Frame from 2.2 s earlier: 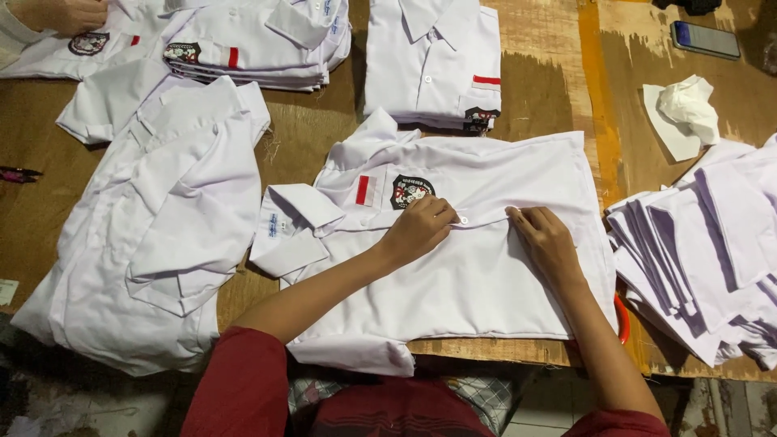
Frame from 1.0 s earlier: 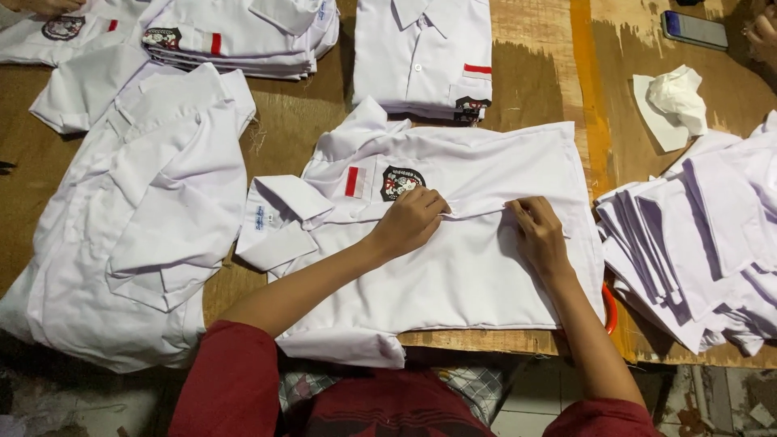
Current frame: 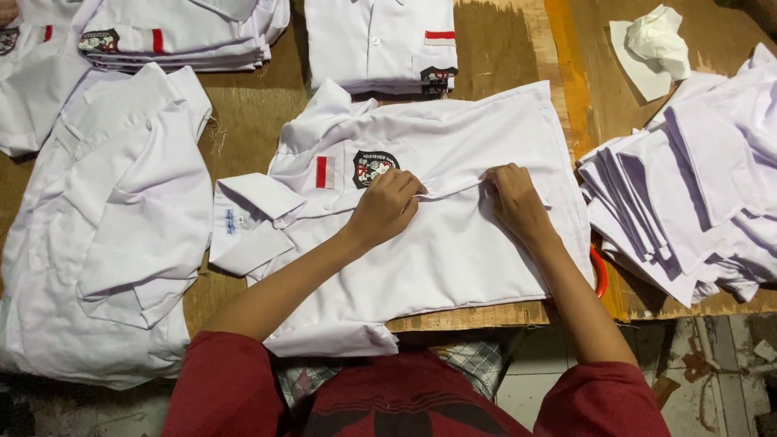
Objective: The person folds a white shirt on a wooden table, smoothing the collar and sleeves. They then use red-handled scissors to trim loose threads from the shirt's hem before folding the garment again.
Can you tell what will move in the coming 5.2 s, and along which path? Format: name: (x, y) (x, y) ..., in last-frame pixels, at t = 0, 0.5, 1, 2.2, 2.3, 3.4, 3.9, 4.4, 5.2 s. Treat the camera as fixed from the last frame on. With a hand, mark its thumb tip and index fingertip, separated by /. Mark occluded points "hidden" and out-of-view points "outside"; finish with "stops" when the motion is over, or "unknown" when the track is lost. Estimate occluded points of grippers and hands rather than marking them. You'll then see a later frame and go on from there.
left hand: (415, 197)/(419, 194) (412, 196)/(417, 195) (412, 195)/(419, 195) (484, 201)/(493, 178) (481, 197)/(492, 180) (524, 202)/(535, 182) (520, 202)/(533, 184) (521, 202)/(533, 184) (569, 254)/(578, 216)
right hand: (495, 181)/(487, 182) (551, 188)/(542, 181) (561, 182)/(546, 167) (498, 201)/(497, 175) (509, 204)/(506, 179) (550, 188)/(556, 190) (569, 181)/(573, 181) (561, 181)/(566, 184) (580, 219)/(583, 218)

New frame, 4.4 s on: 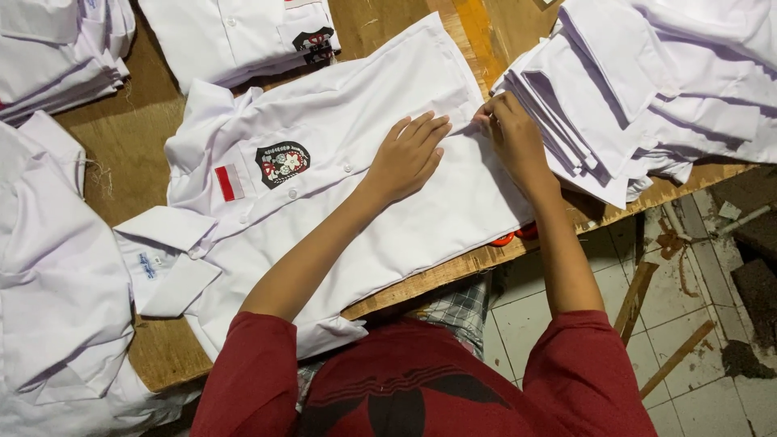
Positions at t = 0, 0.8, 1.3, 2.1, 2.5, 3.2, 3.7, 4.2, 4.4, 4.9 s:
red-handled scissors: (511, 235) (511, 235) (511, 235) (575, 183) (547, 163) (526, 162) (522, 162) (524, 160) (533, 162) (557, 179)
left hand: (441, 150)/(450, 128) (501, 190)/(501, 148) (467, 161)/(462, 172) (495, 193)/(486, 188) (463, 130)/(467, 121) (464, 110)/(463, 114) (465, 108)/(462, 116) (464, 106)/(460, 115) (458, 95)/(449, 110) (509, 252)/(519, 233)
right hand: (477, 116)/(483, 118) (503, 151)/(505, 149) (533, 185)/(541, 179) (540, 219)/(579, 193) (528, 205)/(557, 169) (522, 198)/(544, 170) (518, 192)/(542, 168) (522, 190)/(544, 171) (531, 190)/(549, 166) (545, 204)/(571, 185)

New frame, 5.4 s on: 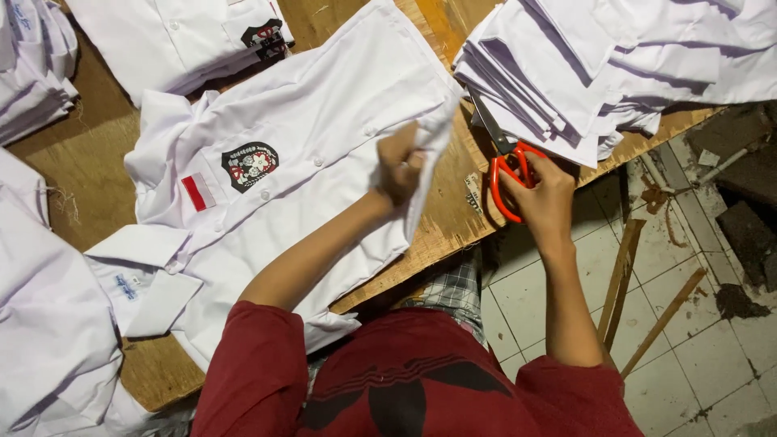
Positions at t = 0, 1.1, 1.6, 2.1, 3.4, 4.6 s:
red-handled scissors: (504, 151) (484, 216) stops
left hand: (423, 150)/(427, 149) (470, 199)/(467, 189) (420, 119)/(412, 110) (351, 59)/(372, 73) (369, 94)/(366, 102) (422, 127)/(416, 121)
right hand: (496, 175)/(520, 155) (458, 99)/(457, 82) (453, 119)/(458, 111) (449, 105)/(448, 102) (428, 108)/(443, 107) (431, 114)/(427, 106)

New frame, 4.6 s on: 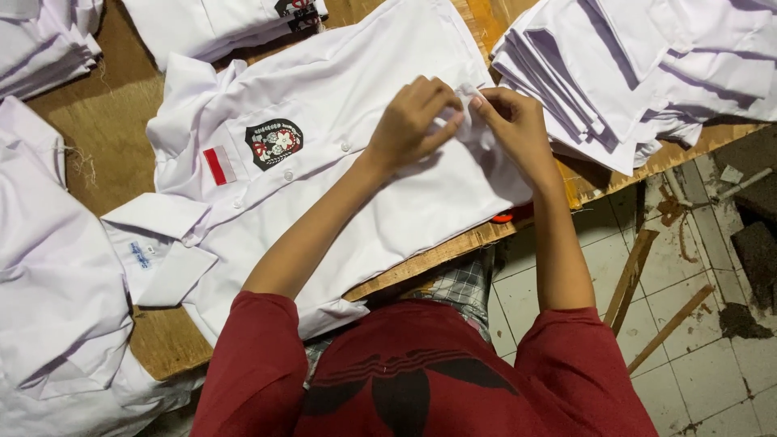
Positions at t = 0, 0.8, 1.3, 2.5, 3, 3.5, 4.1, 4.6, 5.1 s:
red-handled scissors: (507, 215) (494, 167) (592, 144) (565, 146) (567, 152) (566, 151) (544, 141) (537, 139) (534, 137)
left hand: (462, 118)/(455, 111) (470, 166)/(455, 172) (503, 202)/(494, 189) (482, 101)/(474, 113) (490, 113)/(485, 112) (479, 119)/(468, 124) (467, 84)/(462, 87) (462, 83)/(461, 83) (464, 75)/(453, 80)
right hand: (471, 104)/(466, 95) (488, 175)/(514, 157) (572, 178)/(611, 156) (559, 167)/(585, 145) (558, 176)/(594, 156) (558, 175)/(587, 154) (518, 179)/(569, 149) (529, 169)/(569, 150) (527, 167)/(561, 144)

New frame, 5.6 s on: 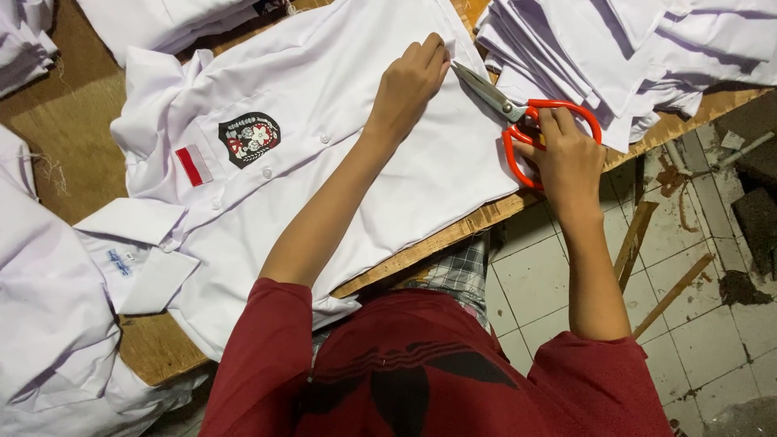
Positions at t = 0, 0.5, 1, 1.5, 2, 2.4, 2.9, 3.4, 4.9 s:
white shirt with badge and flag patch: (316, 159) (316, 161) (315, 159) (311, 162) (310, 164) (308, 168) (314, 167) (314, 165) (311, 174)
red-handled scissors: (516, 114) (519, 114) (535, 121) (514, 143) (487, 137) (520, 132) stops
left hand: (439, 54)/(430, 67) (433, 57)/(435, 56) (510, 212)/(497, 183) (408, 124)/(397, 151) (432, 178)/(414, 175) (453, 196)/(470, 179) (433, 174)/(443, 129) (427, 159)/(414, 112) (252, 201)/(264, 177)
right hand: (511, 145)/(541, 115) (516, 138)/(541, 118) (524, 147)/(553, 128) (508, 170)/(536, 151) (478, 165)/(505, 150) (526, 117)/(514, 104) (443, 130)/(460, 102) (448, 136)/(445, 100) (382, 133)/(355, 124)

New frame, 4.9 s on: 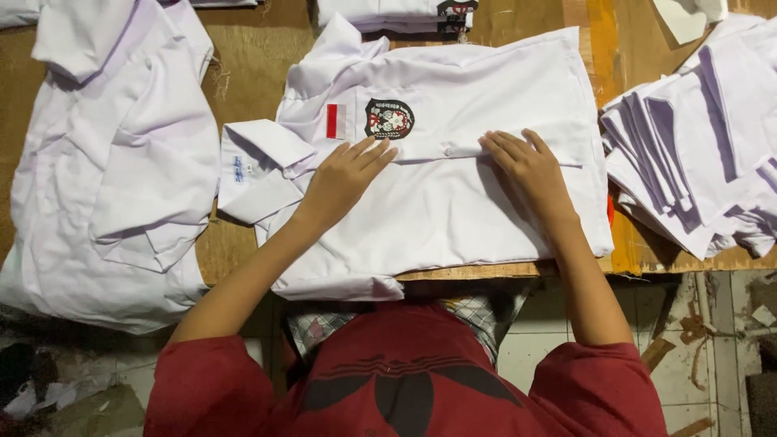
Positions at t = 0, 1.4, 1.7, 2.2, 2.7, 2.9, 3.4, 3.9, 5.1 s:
white shirt with badge and flag patch: (427, 166) (425, 167) (424, 175) (423, 179) (421, 184) (416, 183) stops
left hand: (370, 167)/(394, 151) (295, 58)/(273, 53) (273, 54)/(259, 60) (325, 160)/(324, 148) (309, 150)/(315, 134) (275, 164)/(277, 155) (253, 183)/(248, 185) (258, 180)/(252, 177) (244, 163)/(242, 163)
right hand: (498, 159)/(482, 142) (394, 105)/(383, 88) (379, 190)/(357, 161) (348, 200)/(329, 170) (337, 214)/(323, 206) (304, 231)/(281, 213) (294, 268)/(266, 249) (289, 279)/(261, 264) (270, 306)/(275, 291)

